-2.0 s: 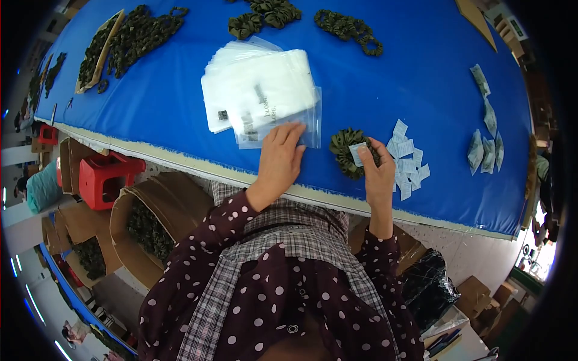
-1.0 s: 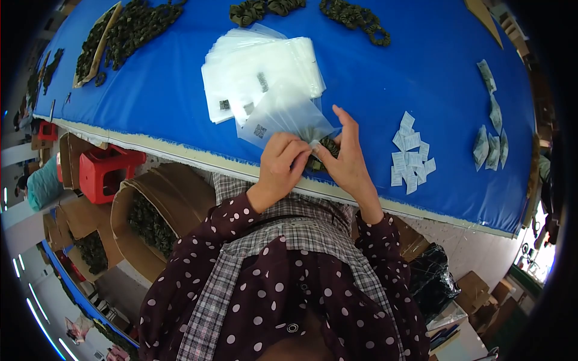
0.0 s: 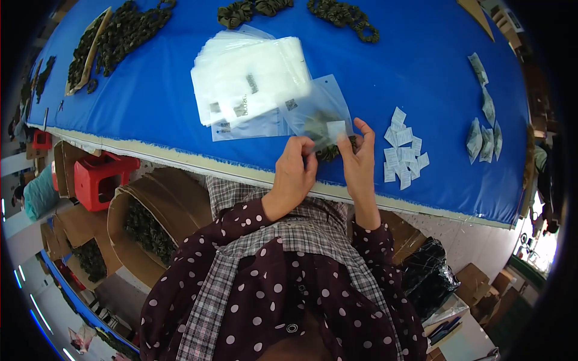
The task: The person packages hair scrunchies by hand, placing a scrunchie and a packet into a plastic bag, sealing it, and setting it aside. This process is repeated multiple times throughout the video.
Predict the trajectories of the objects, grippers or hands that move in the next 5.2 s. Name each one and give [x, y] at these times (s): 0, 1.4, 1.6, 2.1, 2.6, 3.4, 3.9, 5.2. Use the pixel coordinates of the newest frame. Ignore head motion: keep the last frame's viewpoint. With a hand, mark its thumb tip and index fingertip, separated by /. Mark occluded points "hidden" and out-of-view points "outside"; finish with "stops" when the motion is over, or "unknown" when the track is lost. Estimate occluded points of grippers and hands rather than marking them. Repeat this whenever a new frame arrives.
large green scrunchie with white packet: [327, 135] [320, 121] [324, 127] [327, 128] [331, 133] [356, 102] [324, 134] [414, 118]
clear plastic bag: [315, 112] [325, 130] [326, 133] [329, 132] [331, 140] [347, 101] [324, 140] [407, 119]
left hand: [309, 157]/[310, 145] [309, 154]/[295, 135] [301, 166]/[294, 150] [300, 166]/[302, 163] [302, 163]/[301, 158] [325, 101]/[325, 97] [296, 154]/[293, 154] [329, 134]/[329, 106]
right hand: [338, 140]/[352, 122] [310, 144]/[306, 119] [326, 149]/[325, 123] [307, 173]/[308, 171] [457, 219]/[455, 214] [382, 131]/[383, 127] [355, 164]/[354, 165] [432, 126]/[441, 118]

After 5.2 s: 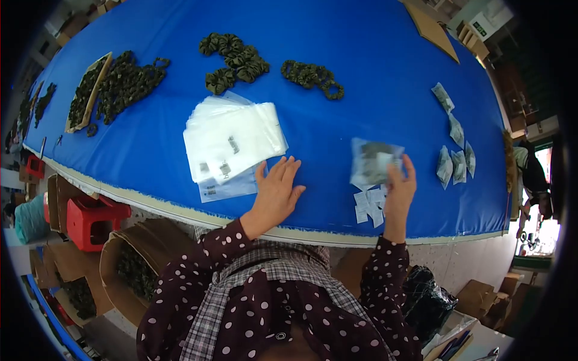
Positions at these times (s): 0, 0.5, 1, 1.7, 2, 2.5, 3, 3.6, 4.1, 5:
clear plastic bag: [376, 162] [439, 130] stops
thin green scrunchie: [333, 91] [332, 96] [309, 124] [303, 167] [308, 163] [278, 192] hidden hidden hidden hidden
small white packet: hidden [359, 171] [350, 151] [310, 165] [314, 162] [284, 181] [316, 195] [297, 199] [285, 210] [302, 179]
large green scrunchie: [220, 80] [220, 80] [220, 80] [227, 75] [225, 66] [270, 175] [310, 196] [292, 199] [287, 211] [295, 185]
clear plastic bag: [229, 187] [229, 187] [229, 187] [229, 187] [229, 187] [229, 187] [229, 185] [252, 192] [254, 188] [284, 169]
left hand: [301, 187]/[299, 163] [327, 104]/[334, 93] [307, 123]/[310, 122] [233, 75]/[228, 68] [222, 64]/[220, 60] [267, 174]/[274, 163] [260, 186]/[252, 170] [267, 202]/[266, 197] [269, 206]/[269, 204] [284, 208]/[278, 187]
right hand: [392, 165]/[403, 156] [359, 166]/[368, 166] [350, 150]/[355, 150] [311, 160]/[313, 153] [314, 160]/[316, 153] [282, 178]/[286, 164] [315, 190]/[317, 179] [294, 197]/[300, 183] [283, 203]/[292, 176] [305, 189]/[321, 170]

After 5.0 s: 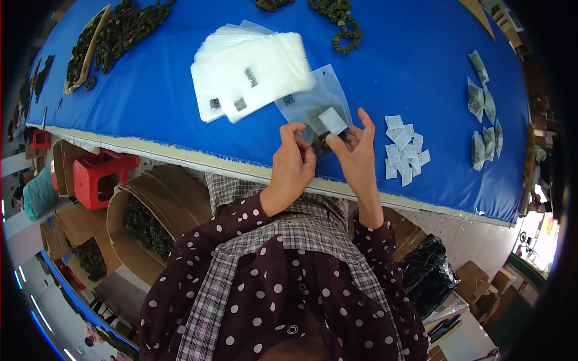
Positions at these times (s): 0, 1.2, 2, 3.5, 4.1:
small white packet: [332, 120] hidden [327, 124] [328, 140] [322, 155]
large green scrunchie: [323, 126] [310, 121] [319, 127] [325, 135] [316, 149]
clear plastic bag: [316, 105] [317, 126] [318, 129] [320, 141] [317, 149]
left hand: [309, 153]/[303, 127] [305, 153]/[289, 132] [299, 164]/[298, 162] [292, 154]/[290, 155] [285, 159]/[284, 153]
right hand: [335, 132]/[355, 113] [309, 127]/[308, 100] [306, 174]/[304, 174] [352, 162]/[354, 164] [342, 159]/[342, 162]

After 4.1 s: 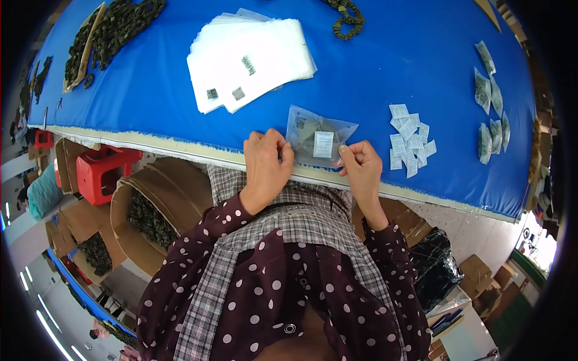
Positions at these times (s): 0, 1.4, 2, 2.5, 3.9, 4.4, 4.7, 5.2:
clear plastic bag: [319, 138] [479, 109] stops
thin green scrunchie: [347, 28] [353, 11] [328, 99] [320, 116] [323, 118] [316, 120] [328, 116] [337, 111]
small white packet: hidden [397, 111] [367, 108] [324, 120] [331, 112] [326, 113] [337, 109] [347, 108]
clear plastic bag: hidden hidden hidden hidden [258, 80] [271, 127] stops
left hand: [285, 149]/[284, 143] [355, 37]/[360, 20] [323, 94]/[326, 83] [315, 105]/[324, 102] [280, 96]/[274, 78] [290, 133]/[290, 122] [287, 61]/[288, 52] outside
right hand: [344, 149]/[344, 152] [393, 106]/[406, 106] [369, 105]/[372, 103] [324, 118]/[326, 110] [337, 113]/[340, 111] [333, 112]/[333, 103] [343, 109]/[343, 99] [353, 107]/[352, 97]

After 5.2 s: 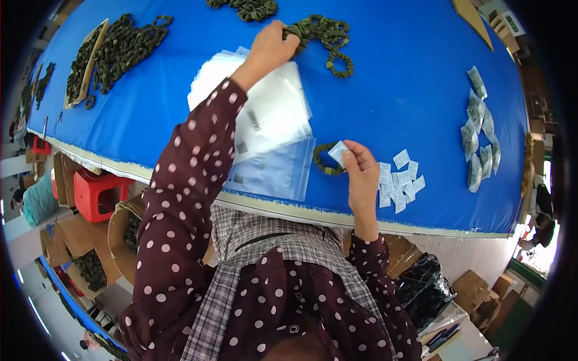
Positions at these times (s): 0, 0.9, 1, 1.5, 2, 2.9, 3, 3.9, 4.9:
thin green scrunchie: [330, 158] [322, 206] [327, 202] hidden hidden hidden hidden hidden hidden
small white packet: [340, 153] [326, 190] [336, 186] [316, 169] [304, 183] [333, 162] [331, 161] [328, 151] [328, 170]
large green scrunchie: [294, 38] [317, 185] [327, 182] [308, 168] [302, 185] [321, 168] [322, 169] [315, 154] [321, 164]
clear plastic bag: [270, 169] [270, 169] [265, 172] [260, 168] [261, 160] [316, 145] [316, 148] [319, 162] [320, 170]
left hand: [294, 39]/[285, 35] [309, 195]/[306, 179] [302, 187]/[298, 173] [281, 168]/[280, 166] [282, 179]/[280, 177] [303, 190]/[301, 169] [299, 186]/[297, 164] [302, 174]/[293, 172] [286, 196]/[286, 186]
right hand: [345, 153]/[345, 143] [330, 189]/[333, 170] [339, 187]/[342, 170] [320, 171]/[323, 158] [310, 179]/[310, 156] [336, 176]/[350, 160] [332, 182]/[344, 166] [327, 173]/[338, 178] [320, 207]/[320, 197]

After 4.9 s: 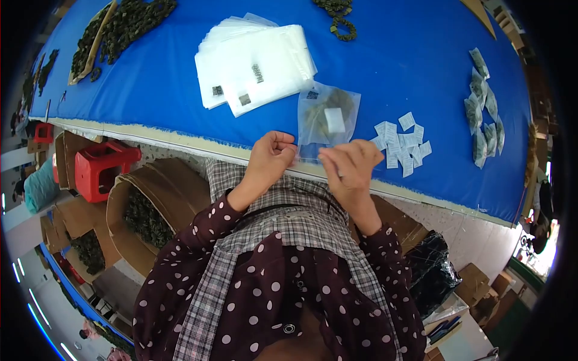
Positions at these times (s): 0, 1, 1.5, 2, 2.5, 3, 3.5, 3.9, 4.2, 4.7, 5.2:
small white packet: [334, 120] [336, 131] [337, 121] [338, 110] [334, 116] [334, 120] [328, 131] [322, 125] [326, 127] hidden hidden
large green scrunchie: [327, 114] [331, 123] [340, 115] [328, 113] [324, 116] [325, 114] [319, 122] [325, 111] [333, 114] hidden hidden
clear plastic bag: [326, 121] [327, 133] [338, 116] [329, 116] [325, 120] [324, 119] [321, 124] [324, 117] [331, 118] [466, 104] [466, 104]
thin green scrunchie: [343, 30] [343, 30] [343, 30] [343, 30] [343, 30] [343, 30] [343, 30] [343, 30] [343, 30] [343, 30] [354, 44]
small white packet: [406, 121] [406, 121] [406, 121] [406, 121] [406, 121] [406, 121] [406, 121] [406, 121] [406, 121] [406, 121] [400, 107]
left hand: [291, 149]/[291, 141] [291, 157]/[292, 151] [306, 112]/[308, 108] [297, 121]/[297, 122] [298, 133]/[296, 135] [297, 130]/[292, 135] [288, 134]/[287, 132] [319, 136]/[312, 105] [332, 147]/[315, 107] [352, 103]/[351, 76] [358, 45]/[355, 41]
right hand: [327, 155]/[327, 144] [449, 226]/[448, 222] [364, 135]/[364, 129] [355, 143]/[355, 146] [351, 151]/[352, 150] [355, 139]/[353, 140] [346, 137]/[345, 139] [328, 147]/[338, 127] [331, 131]/[349, 108] [423, 121]/[428, 116] [401, 105]/[403, 101]

